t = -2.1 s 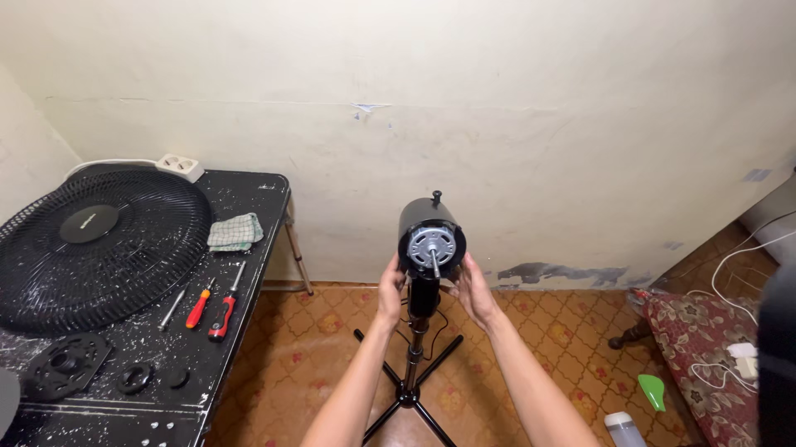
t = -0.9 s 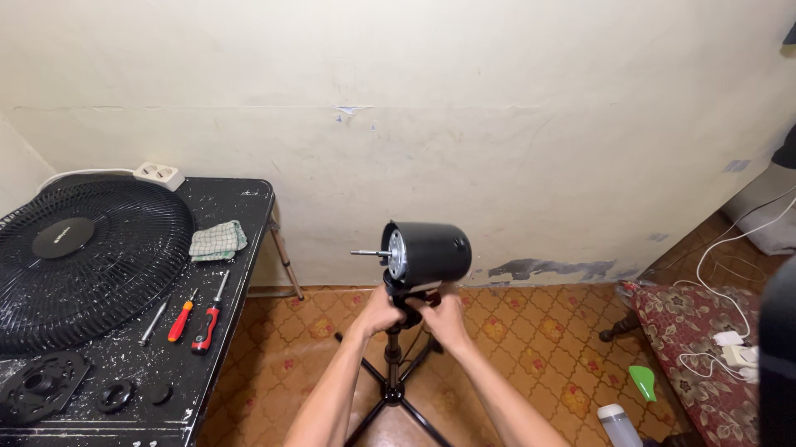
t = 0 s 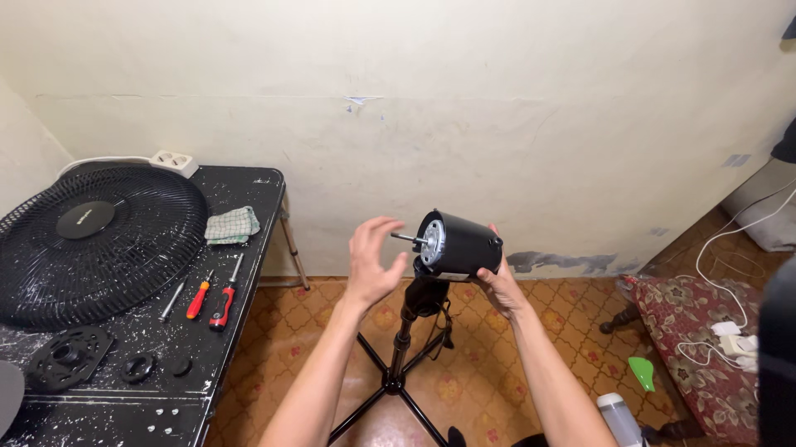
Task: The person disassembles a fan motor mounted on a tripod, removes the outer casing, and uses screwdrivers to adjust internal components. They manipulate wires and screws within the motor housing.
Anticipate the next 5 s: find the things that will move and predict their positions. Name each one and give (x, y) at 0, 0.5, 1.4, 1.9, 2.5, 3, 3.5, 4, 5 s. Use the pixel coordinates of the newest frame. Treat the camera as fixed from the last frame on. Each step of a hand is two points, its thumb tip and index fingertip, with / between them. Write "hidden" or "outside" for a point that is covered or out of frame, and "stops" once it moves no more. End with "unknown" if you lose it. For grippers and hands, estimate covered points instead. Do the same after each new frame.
fan stand with motor: (423, 298) (429, 297) (433, 294) (430, 298) (430, 301) (418, 290) (415, 336) stops
black plastic motor casing: (464, 246) (471, 250) (479, 253) (480, 260) (481, 261) (526, 270) (520, 254) (520, 258) (503, 285)
left hand: (401, 257)/(397, 226) (439, 256)/(437, 214) (437, 261)/(437, 220) (439, 267)/(438, 225) (432, 270)/(432, 230) (406, 255)/(401, 215) (399, 264)/(378, 254) (402, 310)/(396, 272) (472, 344)/(426, 241)
right hand: (479, 271)/(493, 227) (479, 270)/(491, 229) (486, 277)/(503, 224) (487, 283)/(507, 230) (494, 283)/(509, 230) (558, 291)/(554, 255) (564, 271)/(535, 249) (572, 264)/(534, 250) (522, 267)/(479, 252)

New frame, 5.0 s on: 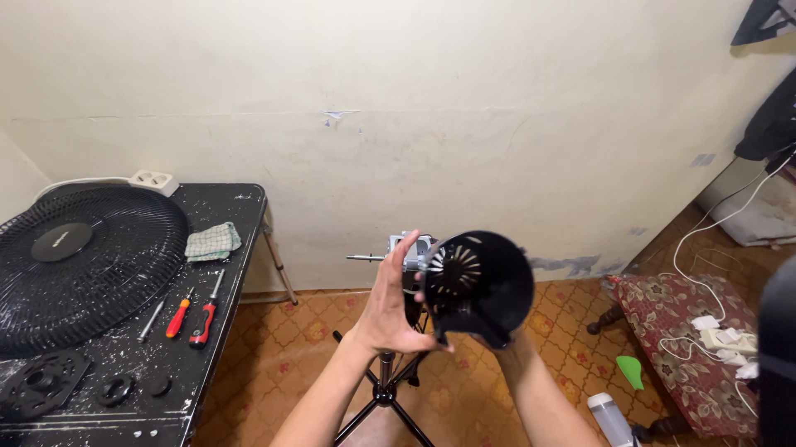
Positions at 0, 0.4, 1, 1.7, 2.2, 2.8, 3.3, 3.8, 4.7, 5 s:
black plastic motor casing: (479, 287) (446, 278) (432, 270) (411, 274) (419, 270) (371, 275) (381, 267) (395, 272) (425, 274) (404, 258)
left hand: (449, 346)/(399, 246) (449, 335)/(395, 249) (441, 328)/(372, 262) (366, 302)/(356, 264) (364, 298)/(347, 269) (324, 297)/(339, 255) (346, 293)/(343, 240) (301, 286)/(346, 223) (368, 262)/(382, 231) (376, 299)/(322, 235)
right hand: (495, 268)/(455, 256) (462, 273)/(435, 257) (475, 277)/(443, 259) (459, 287)/(474, 229) (455, 294)/(473, 235) (408, 346)/(432, 275) (409, 338)/(433, 290) (408, 332)/(449, 275) (424, 325)/(463, 272) (472, 265)/(446, 228)

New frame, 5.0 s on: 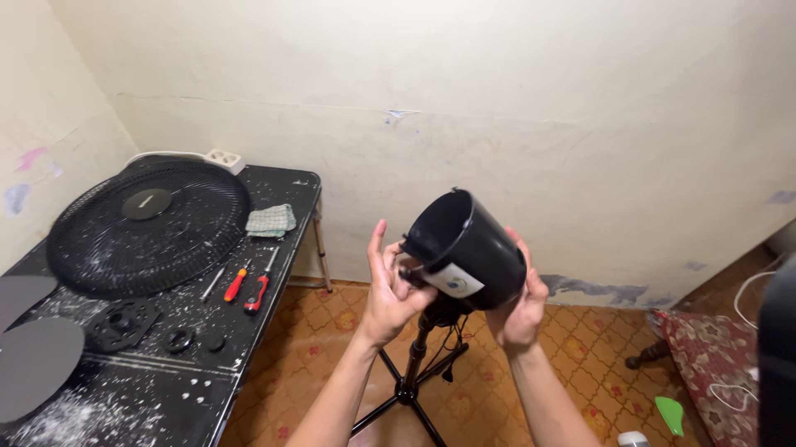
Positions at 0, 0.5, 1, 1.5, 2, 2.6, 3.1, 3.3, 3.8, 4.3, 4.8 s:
fan stand with motor: (438, 313) (438, 313) (438, 313) (438, 313) (438, 313) (438, 313) (438, 313) (438, 313) (438, 313) (438, 313) (455, 293)
black plastic motor casing: (465, 252) (370, 244) (346, 279) (283, 294) (128, 343) (96, 380) (95, 379) (92, 379) (76, 396) stops
left hand: (431, 288)/(385, 222) (372, 294)/(310, 257) (304, 319)/(274, 262) (265, 334)/(233, 257) (129, 372)/(44, 343) (112, 406)/(26, 387) (108, 407)/(0, 393) (100, 402)/outside (187, 314)/(182, 314) (423, 304)/(418, 274) (457, 316)/(450, 287)
right hand: (529, 269)/(503, 231) (410, 243)/(401, 212) (377, 251)/(331, 239) (321, 245)/(291, 261) (265, 335)/(258, 327) (258, 356)/(249, 348) (259, 355)/(249, 348) (268, 343)/(255, 333) (355, 307)/(343, 294) (521, 288)/(527, 288) (462, 313)/(474, 296)

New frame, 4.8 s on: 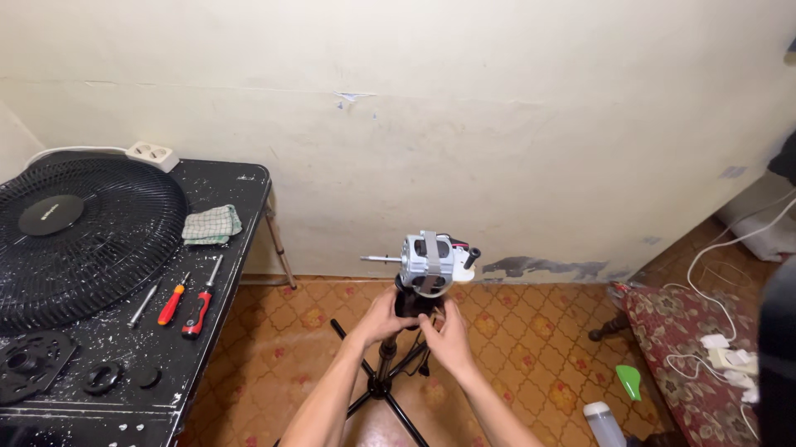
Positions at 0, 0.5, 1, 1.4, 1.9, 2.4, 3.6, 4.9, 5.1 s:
fan stand with motor: (410, 308) (410, 307) (406, 311) (414, 314) (420, 320) (423, 325) (415, 315) (416, 309) (414, 308)
left hand: (418, 320)/(410, 288) (403, 301)/(396, 289) (423, 315)/(391, 283) (424, 326)/(410, 291) (428, 333)/(423, 284) (437, 335)/(422, 286) (429, 316)/(419, 272) (412, 323)/(405, 278) (410, 322)/(403, 275)
right hand: (423, 316)/(435, 296) (391, 295)/(406, 282) (403, 309)/(403, 291) (408, 311)/(410, 295) (413, 312)/(424, 291) (413, 318)/(424, 298) (402, 303)/(413, 283) (423, 308)/(434, 270) (407, 307)/(416, 286)

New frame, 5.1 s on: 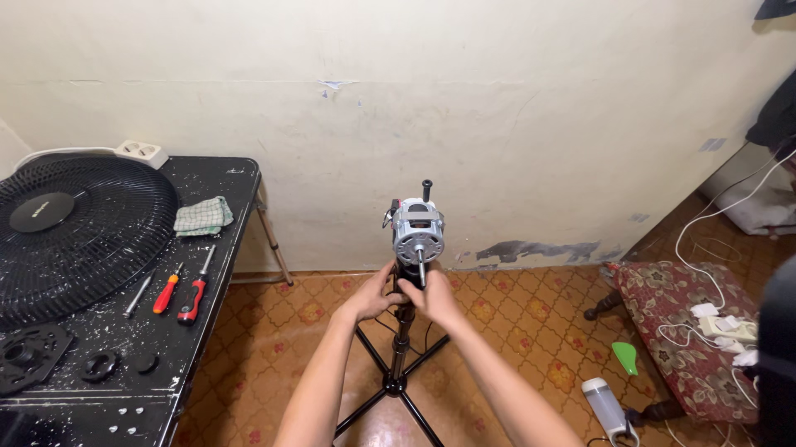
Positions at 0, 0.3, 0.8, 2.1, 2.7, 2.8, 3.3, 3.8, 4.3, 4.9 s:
fan stand with motor: (408, 286) (408, 282) (409, 290) (414, 265) (413, 286) (415, 288) (415, 300) (416, 308) (418, 311) (398, 293)
left hand: (405, 301)/(396, 257) (402, 298)/(394, 263) (400, 308)/(392, 260) (424, 280)/(404, 252) (427, 294)/(403, 278) (427, 300)/(400, 281) (428, 316)/(416, 268) (432, 317)/(410, 264) (427, 314)/(409, 282) (409, 303)/(397, 252)
right hand: (401, 284)/(409, 265) (391, 273)/(402, 264) (392, 284)/(397, 271) (426, 265)/(434, 234) (420, 281)/(422, 255) (421, 288)/(421, 261) (421, 299)/(421, 276) (416, 304)/(418, 281) (414, 311)/(415, 288) (391, 289)/(397, 266)

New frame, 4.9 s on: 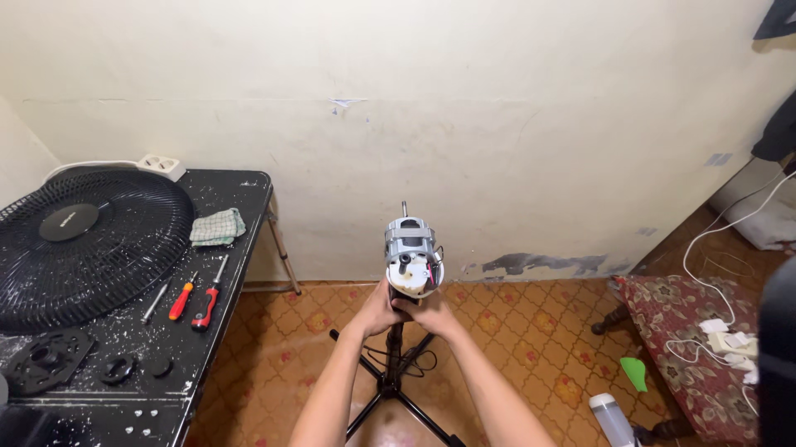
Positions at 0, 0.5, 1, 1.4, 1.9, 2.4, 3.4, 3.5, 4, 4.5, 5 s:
left hand: (412, 317)/(402, 266) (405, 311)/(393, 271) (386, 298)/(363, 242) (412, 279)/(396, 224) (416, 290)/(394, 226) (409, 293)/(387, 219) (406, 271)/(386, 214) (403, 273)/(365, 212) (400, 290)/(385, 272) (399, 289)/(383, 265) (396, 294)/(371, 262)
right hand: (395, 303)/(401, 281) (394, 298)/(401, 272) (388, 300)/(395, 276) (388, 305)/(397, 274) (381, 303)/(387, 279) (380, 305)/(389, 283) (411, 236)/(410, 211) (410, 232)/(409, 209) (410, 229)/(410, 207) (419, 228)/(411, 210) (408, 291)/(403, 275)

